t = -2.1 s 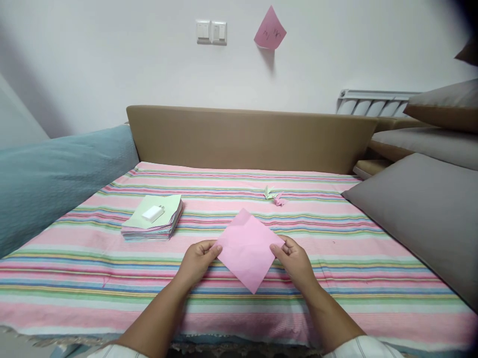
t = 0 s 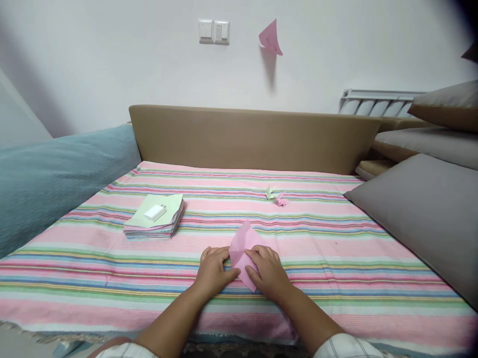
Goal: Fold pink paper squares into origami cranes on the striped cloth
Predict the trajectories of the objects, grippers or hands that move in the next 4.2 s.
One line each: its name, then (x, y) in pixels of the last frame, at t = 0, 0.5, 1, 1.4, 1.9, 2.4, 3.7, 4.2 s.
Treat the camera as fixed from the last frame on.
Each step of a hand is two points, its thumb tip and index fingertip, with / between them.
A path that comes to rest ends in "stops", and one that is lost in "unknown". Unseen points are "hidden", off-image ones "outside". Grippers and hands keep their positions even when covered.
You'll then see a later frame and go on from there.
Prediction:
pink origami paper: (244, 255) (247, 263) (251, 262) (249, 263) (248, 264) (249, 265) stops
left hand: (238, 270)/(240, 256) (238, 277)/(243, 260) (234, 278)/(244, 261) (234, 279)/(244, 261) (234, 279)/(245, 260) (234, 280)/(242, 257) stops
right hand: (248, 268)/(243, 252) (250, 265)/(246, 255) (257, 264)/(251, 263) (255, 263)/(249, 261) (251, 266)/(246, 263) (250, 267)/(248, 265) (252, 295)/(246, 272) (252, 293)/(253, 281)

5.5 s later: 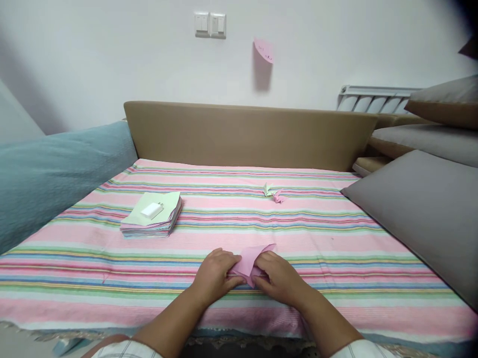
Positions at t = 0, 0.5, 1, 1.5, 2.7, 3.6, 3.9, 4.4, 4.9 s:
pink origami paper: (249, 263) (253, 262) (251, 261) (250, 261) (250, 268) stops
left hand: (245, 281)/(242, 260) (238, 261)/(243, 263) (236, 259)/(239, 245) (236, 260)/(241, 255) (239, 265)/(245, 257) (248, 291)/(254, 263) (248, 295)/(257, 266) (250, 294)/(258, 270) (248, 295)/(255, 270)
right hand: (257, 277)/(254, 275) (268, 249)/(270, 236) (260, 249)/(259, 242) (256, 252)/(254, 248) (259, 266)/(250, 264) (258, 266)/(256, 267) (259, 266)/(256, 265) (264, 255)/(256, 256) (259, 260)/(249, 255)

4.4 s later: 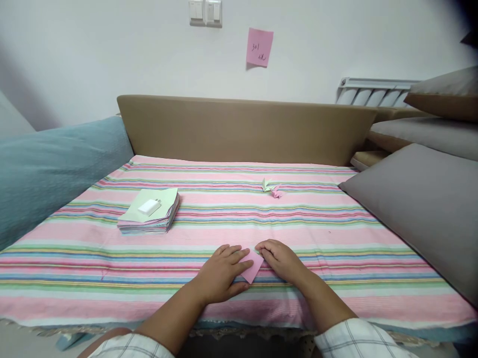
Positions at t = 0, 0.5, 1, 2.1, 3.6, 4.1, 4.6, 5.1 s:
left hand: (248, 287)/(256, 264) (247, 288)/(254, 264) (247, 288)/(254, 264) (238, 293)/(246, 269) (234, 284)/(228, 282) stops
right hand: (262, 250)/(254, 251) (257, 255)/(247, 250) (263, 255)/(250, 253) (261, 261)/(248, 258) (251, 276)/(243, 269) (254, 288)/(249, 285) (249, 261)/(242, 253) (252, 266)/(241, 253)

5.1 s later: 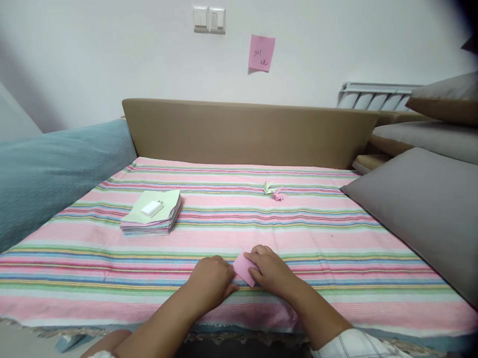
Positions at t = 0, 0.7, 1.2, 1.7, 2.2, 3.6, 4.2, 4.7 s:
left hand: (236, 286)/(229, 283) (236, 276)/(231, 275) (238, 270)/(235, 263) (236, 265)/(236, 262) (236, 259)/(235, 261) (240, 253)/(236, 257) stops
right hand: (253, 269)/(243, 256) (261, 262)/(252, 261) (259, 259)/(251, 251) (257, 257)/(250, 251) (251, 281)/(248, 252) (255, 253)/(251, 253) (261, 249)/(258, 254) (260, 256)/(258, 258)

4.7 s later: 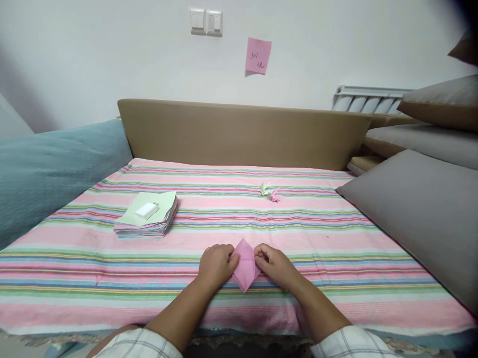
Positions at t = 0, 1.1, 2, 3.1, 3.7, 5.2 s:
left hand: (236, 255)/(231, 262) (242, 258)/(240, 258) (241, 252)/(241, 242) (239, 257)/(246, 243) (243, 270)/(247, 245) (243, 285)/(246, 240)
right hand: (256, 258)/(254, 260) (249, 248)/(251, 252) (259, 262)/(254, 259) (252, 264)/(245, 255) (253, 264)/(250, 261) (248, 262)/(244, 247)

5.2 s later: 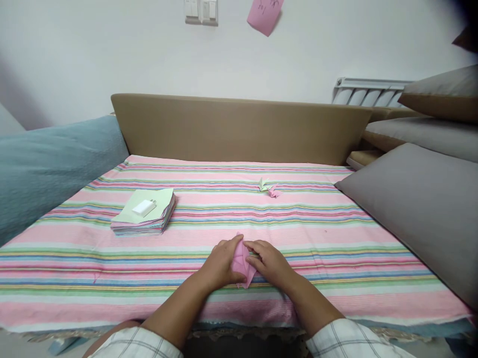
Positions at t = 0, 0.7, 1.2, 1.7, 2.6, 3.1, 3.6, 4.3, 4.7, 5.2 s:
left hand: (242, 280)/(244, 236) (233, 261)/(233, 233) (232, 263)/(232, 240) (234, 257)/(231, 250) (235, 241)/(234, 239) (230, 245)/(230, 243) (232, 258)/(233, 251) (229, 259)/(231, 258) (230, 262)/(238, 256) (233, 268)/(238, 256)
right hand: (247, 258)/(242, 243) (247, 259)/(243, 244) (247, 259)/(243, 247) (247, 260)/(242, 249) (247, 260)/(242, 249) (246, 258)/(241, 246) (246, 259)/(240, 253) (244, 268)/(236, 271) (246, 267)/(236, 271) (245, 278)/(240, 286)

